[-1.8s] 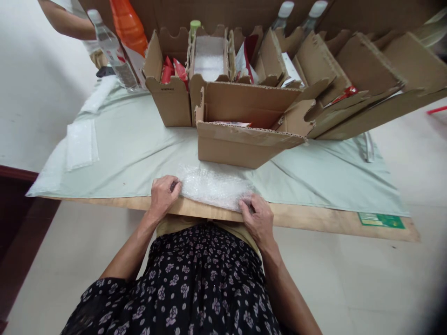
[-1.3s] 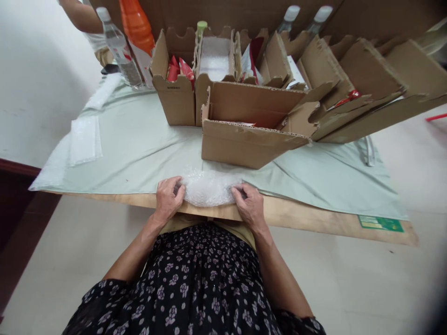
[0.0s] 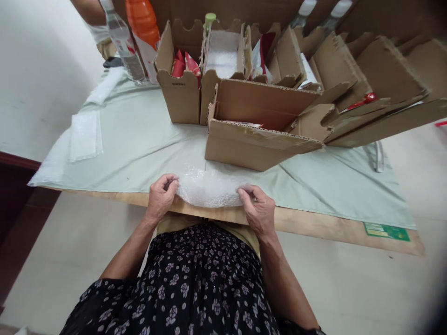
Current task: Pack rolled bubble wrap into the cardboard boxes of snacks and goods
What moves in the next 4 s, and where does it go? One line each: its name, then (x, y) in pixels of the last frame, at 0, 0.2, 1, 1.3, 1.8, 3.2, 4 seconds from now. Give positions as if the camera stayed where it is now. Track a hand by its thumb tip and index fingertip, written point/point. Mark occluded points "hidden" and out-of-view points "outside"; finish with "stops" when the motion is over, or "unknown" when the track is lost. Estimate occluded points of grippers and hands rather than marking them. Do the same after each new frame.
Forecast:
clear bubble wrap sheet: (209, 187) (209, 186) (215, 182) (218, 183) (220, 181) (191, 176) (186, 181)
left hand: (177, 181)/(178, 179) (175, 183)/(177, 180) (180, 167)/(183, 166) (186, 165)/(184, 161) (185, 170)/(185, 157) (184, 196)/(182, 172) (183, 196)/(185, 200)
right hand: (240, 190)/(237, 191) (241, 191)/(239, 193) (246, 193)/(248, 200) (249, 192)/(250, 202) (251, 192)/(252, 192) (205, 184)/(203, 173) (203, 198)/(193, 193)

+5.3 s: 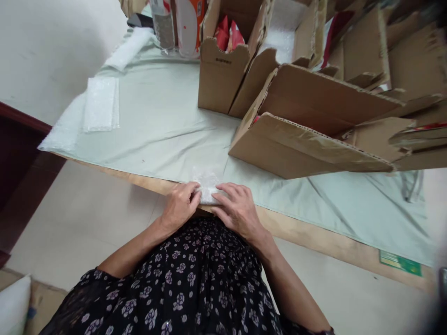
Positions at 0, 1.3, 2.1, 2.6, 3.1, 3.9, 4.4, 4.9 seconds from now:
clear bubble wrap sheet: (207, 189) outside (346, 117) (320, 132) (327, 133) (303, 105) (248, 132) (186, 77)
open cardboard box of snack packets: (307, 128) (307, 128) (307, 128) (307, 128) (307, 128) (270, 108) (220, 131) (174, 69)
left hand: (198, 191)/(199, 187) (229, 197)/(235, 193) (230, 197)/(240, 198) (229, 197)/(238, 198) (225, 193)/(234, 190) (226, 150)/(212, 124) (177, 142)/(177, 132) (153, 80)/(157, 76)
right hand: (214, 201)/(212, 196) outside (356, 115)/(355, 117) (318, 131)/(331, 139) (393, 124)/(386, 126) (308, 156)/(305, 142) (237, 177)/(249, 151) (189, 144)/(192, 117)

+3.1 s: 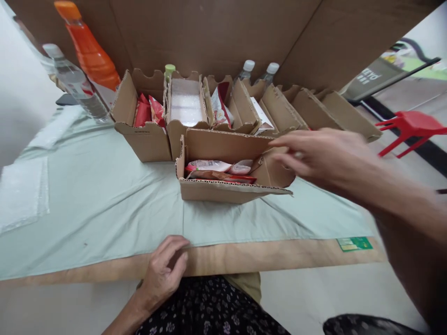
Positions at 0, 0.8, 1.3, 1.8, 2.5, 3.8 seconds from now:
clear bubble wrap sheet: (241, 167) (206, 160) (181, 184) (115, 145) (118, 118) hidden
open cardboard box of snack packets: (230, 170) (175, 176) (147, 197) (94, 145) (97, 125) (96, 129)
left hand: (181, 250)/(189, 243) (156, 217)/(139, 192) (113, 214)/(112, 201) (74, 158)/(84, 149) (108, 162)/(104, 151) (166, 212)/(166, 202)
right hand: (271, 157)/(271, 156) (224, 204)/(224, 185) (182, 233)/(188, 200) (135, 203)/(131, 177) (148, 183)/(145, 161) (184, 281)/(177, 269)

